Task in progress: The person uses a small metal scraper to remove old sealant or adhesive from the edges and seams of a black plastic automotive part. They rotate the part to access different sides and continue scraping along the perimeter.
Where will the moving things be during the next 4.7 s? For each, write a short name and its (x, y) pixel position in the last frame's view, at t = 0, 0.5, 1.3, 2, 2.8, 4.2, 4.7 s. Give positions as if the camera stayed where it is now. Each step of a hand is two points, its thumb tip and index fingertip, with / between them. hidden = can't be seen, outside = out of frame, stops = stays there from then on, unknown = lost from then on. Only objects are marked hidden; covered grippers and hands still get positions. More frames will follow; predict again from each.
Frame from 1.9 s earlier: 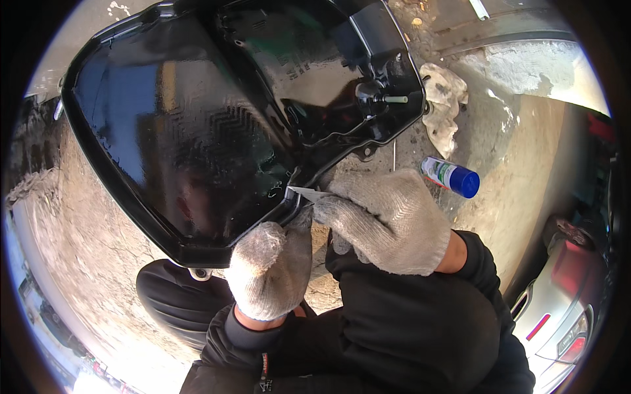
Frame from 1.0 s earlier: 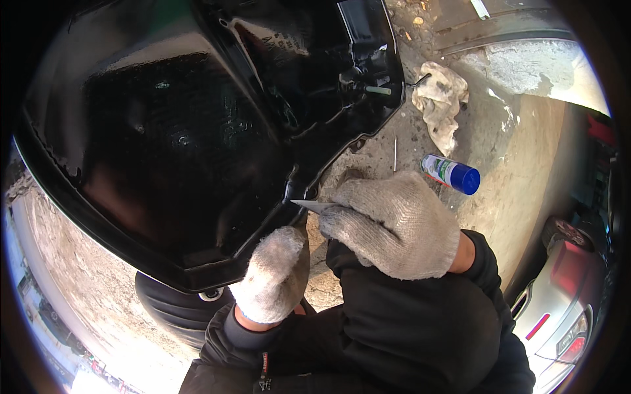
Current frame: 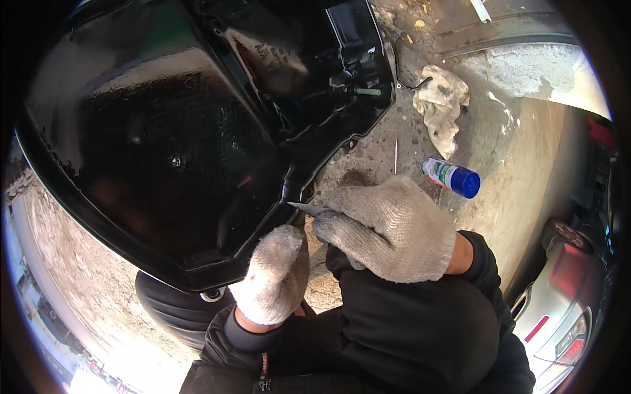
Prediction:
black automotive oil pan: (219, 106) (212, 113) (234, 106) (223, 105) (228, 101) (285, 98) (276, 110)
small metal scraper blade: (309, 209) (310, 209) (305, 214) (304, 215) (303, 215) (312, 199) (338, 235)
left hand: (269, 252)/(267, 208) (302, 240)/(291, 202) (225, 245)/(252, 174) (237, 255)/(271, 202) (211, 257)/(267, 193) (189, 214)/(250, 145) (212, 200)/(222, 175)
right hand: (322, 233)/(318, 217) (338, 244)/(317, 223) (319, 239)/(324, 248) (323, 242)/(316, 239) (321, 238)/(316, 240) (326, 218)/(324, 220) (367, 245)/(353, 225)

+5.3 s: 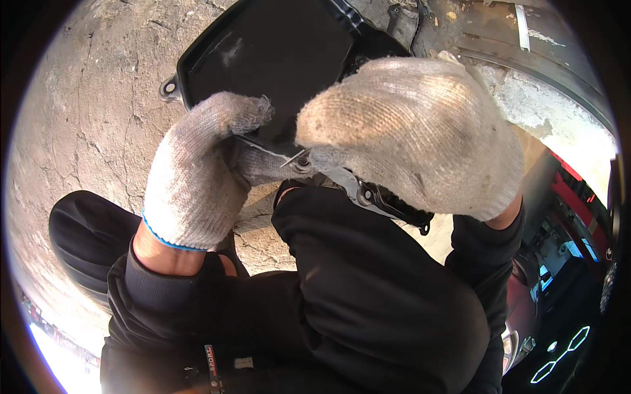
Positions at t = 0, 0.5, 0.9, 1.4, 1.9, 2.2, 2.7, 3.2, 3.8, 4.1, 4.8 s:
small metal scraper blade: (295, 158) (275, 163) (294, 161) (293, 166) (308, 165) (304, 170) (306, 173) (308, 176) (306, 172) (284, 168) (315, 165)
left hand: (226, 107)/(265, 99) (258, 145)/(266, 119) (211, 112)/(261, 111) (209, 114)/(270, 109) (225, 112)/(270, 110) (227, 115)/(264, 119) (231, 115)/(263, 117) (233, 116)/(267, 119) (219, 123)/(256, 126) (222, 123)/(259, 127) (228, 127)/(254, 123)
right hand: (337, 163)/(310, 129) (343, 153)/(298, 133) (357, 149)/(297, 136) (358, 141)/(312, 130) (362, 153)/(314, 122) (365, 177)/(316, 135) (360, 174)/(320, 138) (365, 170)/(321, 145) (360, 170)/(319, 138) (363, 166)/(317, 143) (372, 161)/(338, 139)

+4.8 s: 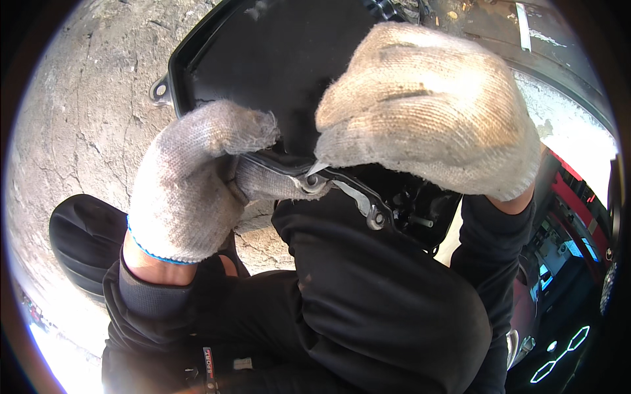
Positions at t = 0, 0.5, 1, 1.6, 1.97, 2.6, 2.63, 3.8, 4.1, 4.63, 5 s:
black automotive oil pan: (304, 87) (322, 85) (328, 93) (325, 91) (312, 86) (302, 84) (306, 85) (307, 71) (292, 49) (316, 37) (339, 38)
small metal scraper blade: (317, 168) (331, 170) (348, 177) (365, 183) (307, 160) (302, 165) (311, 162) (333, 95) (464, 85) (480, 78) (489, 84)
left hand: (229, 130)/(255, 126) (234, 115)/(259, 119) (241, 108)/(266, 108) (233, 107)/(265, 110) (218, 109)/(255, 114) (225, 108)/(263, 113) (226, 108)/(263, 113) (209, 100)/(242, 98) (178, 87)/(200, 79) (147, 90)/(168, 77) (139, 94)/(163, 67)
right hand: (374, 164)/(340, 142) (370, 170)/(351, 146) (381, 170)/(367, 148) (396, 180)/(379, 165) (353, 163)/(321, 140) (357, 168)/(325, 146) (358, 167)/(325, 144) (337, 127)/(360, 90) (451, 90)/(463, 66) (473, 82)/(460, 60) (460, 76)/(445, 60)

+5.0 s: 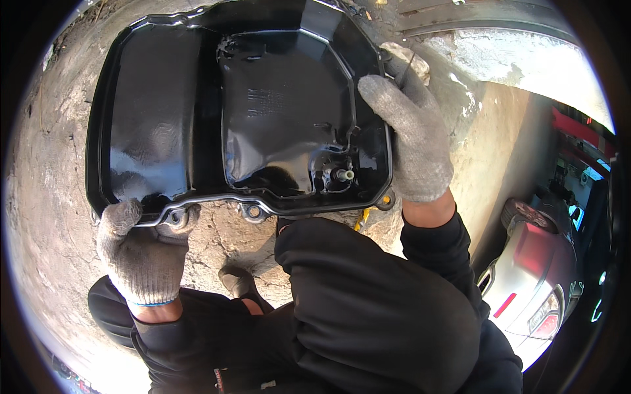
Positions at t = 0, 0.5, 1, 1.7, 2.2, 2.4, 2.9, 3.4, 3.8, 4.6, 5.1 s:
black automotive oil pan: (239, 113) (228, 102) (185, 116) (170, 117) (171, 109) (174, 102) (186, 109) (194, 114) (199, 139) (188, 138) (190, 142)
small metal scraper blade: (406, 71) (419, 77) (367, 96) (359, 128) (342, 122) (346, 108) (387, 76) (384, 61) (418, 25) (361, 133) (349, 160)
left hand: (126, 206)/(133, 180) (120, 216)/(146, 170) (184, 207)/(195, 184) (154, 218)/(173, 189) (149, 219)/(148, 160) (152, 219)/(154, 162) (151, 226)/(160, 170) (148, 220)/(167, 159) (137, 211)/(156, 168) (118, 217)/(144, 176) (115, 212)/(149, 176)
right hand: (367, 82)/(356, 69) (360, 94)/(363, 77) (295, 153)/(342, 69) (303, 223)/(306, 106) (291, 222)/(319, 65) (291, 199)/(324, 63) (314, 140)/(355, 41) (321, 124)/(343, 33) (383, 37)/(391, 22) (386, 153)/(390, 125) (371, 177)/(377, 153)

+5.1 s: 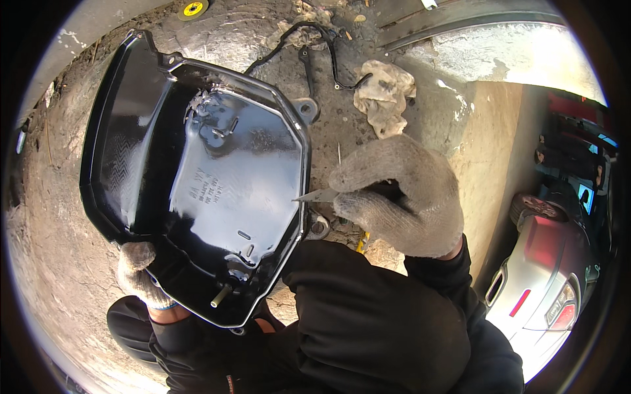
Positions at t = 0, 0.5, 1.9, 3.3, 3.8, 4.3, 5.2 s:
black automotive oil pan: (192, 182) (193, 184) (180, 180) (168, 174) hidden hidden hidden
small metal scraper blade: (317, 196) (314, 189) (338, 177) (324, 163) (317, 174) (316, 167) (313, 160)
left hand: (132, 247)/(159, 214) (142, 244)/(163, 212) (136, 257)/(145, 233) (149, 269)/(146, 266) unknown
right hand: (340, 208)/(339, 188) (339, 203)/(334, 185) (364, 189)/(359, 175) (343, 183)/(339, 165) (331, 187)/(330, 166) (330, 182)/(329, 160) (327, 186)/(323, 157)

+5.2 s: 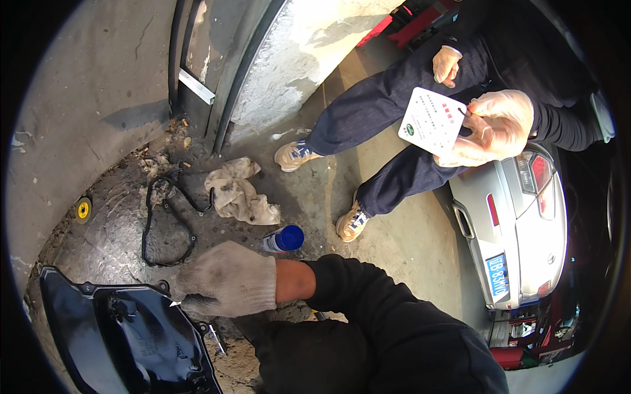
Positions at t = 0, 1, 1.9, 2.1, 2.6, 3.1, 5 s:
small metal scraper blade: (176, 302) (197, 309) (198, 307) (192, 295) stops
right hand: (191, 310)/(182, 296) (220, 314)/(199, 305) (224, 307)/(205, 307) (219, 303)/(202, 295) (219, 308)/(199, 306) (213, 301)/(195, 293) (221, 309)/(205, 309)

